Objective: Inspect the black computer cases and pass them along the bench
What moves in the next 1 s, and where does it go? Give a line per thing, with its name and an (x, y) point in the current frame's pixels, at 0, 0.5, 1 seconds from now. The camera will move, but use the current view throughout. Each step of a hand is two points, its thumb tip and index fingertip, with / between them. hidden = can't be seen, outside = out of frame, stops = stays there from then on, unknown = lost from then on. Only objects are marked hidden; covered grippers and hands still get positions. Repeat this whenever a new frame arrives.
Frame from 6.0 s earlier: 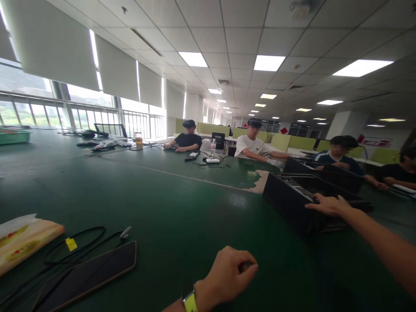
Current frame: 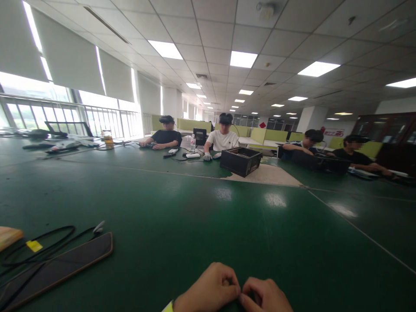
left hand: (237, 294)/(240, 299) (242, 287)/(241, 291) (212, 199)/(198, 194)

